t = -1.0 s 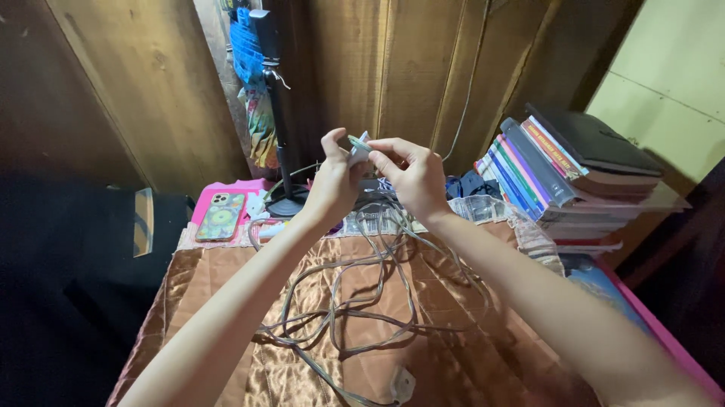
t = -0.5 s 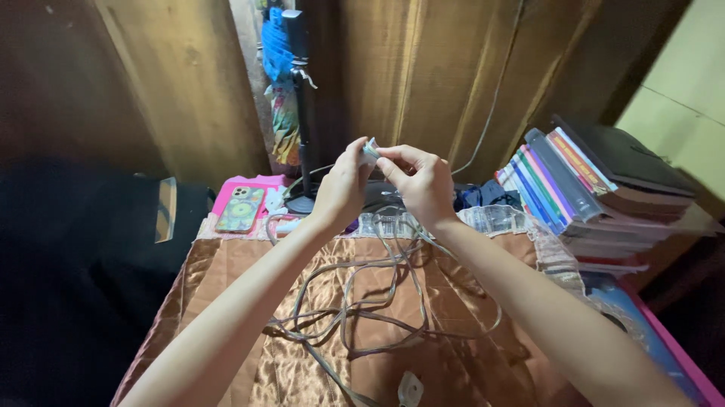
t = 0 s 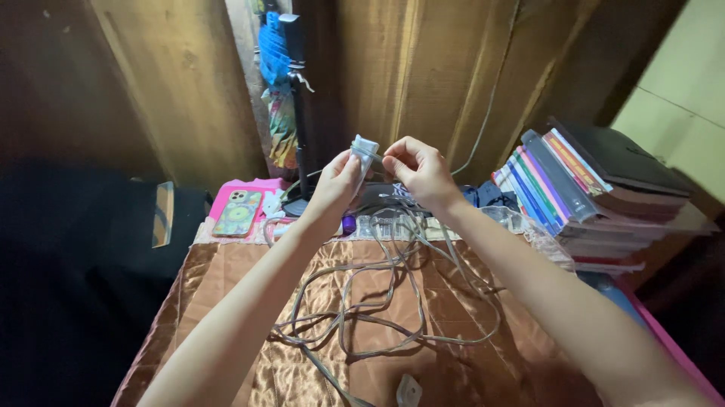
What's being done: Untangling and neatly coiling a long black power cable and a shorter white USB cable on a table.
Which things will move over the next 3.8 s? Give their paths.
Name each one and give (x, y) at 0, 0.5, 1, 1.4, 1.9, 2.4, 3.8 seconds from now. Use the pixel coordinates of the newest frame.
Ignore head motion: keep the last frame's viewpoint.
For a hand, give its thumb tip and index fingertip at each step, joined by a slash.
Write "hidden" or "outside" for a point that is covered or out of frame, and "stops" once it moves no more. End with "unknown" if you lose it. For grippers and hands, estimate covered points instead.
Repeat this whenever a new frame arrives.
grey extension cord with white socket block: (362, 156) (376, 171) (372, 175) (377, 175) (391, 163) (384, 156) (391, 147)
left hand: (358, 156)/(370, 161) (375, 161)/(378, 174) (373, 165)/(382, 177) (378, 151)/(394, 172) (419, 184)/(394, 150) (385, 156)/(381, 157) (414, 162)/(378, 112)
right hand: (386, 158)/(386, 159) (400, 155)/(403, 156) (390, 160)/(374, 147) (392, 154)/(383, 155) (397, 148)/(398, 162) (399, 155)/(390, 157) (408, 141)/(403, 139)

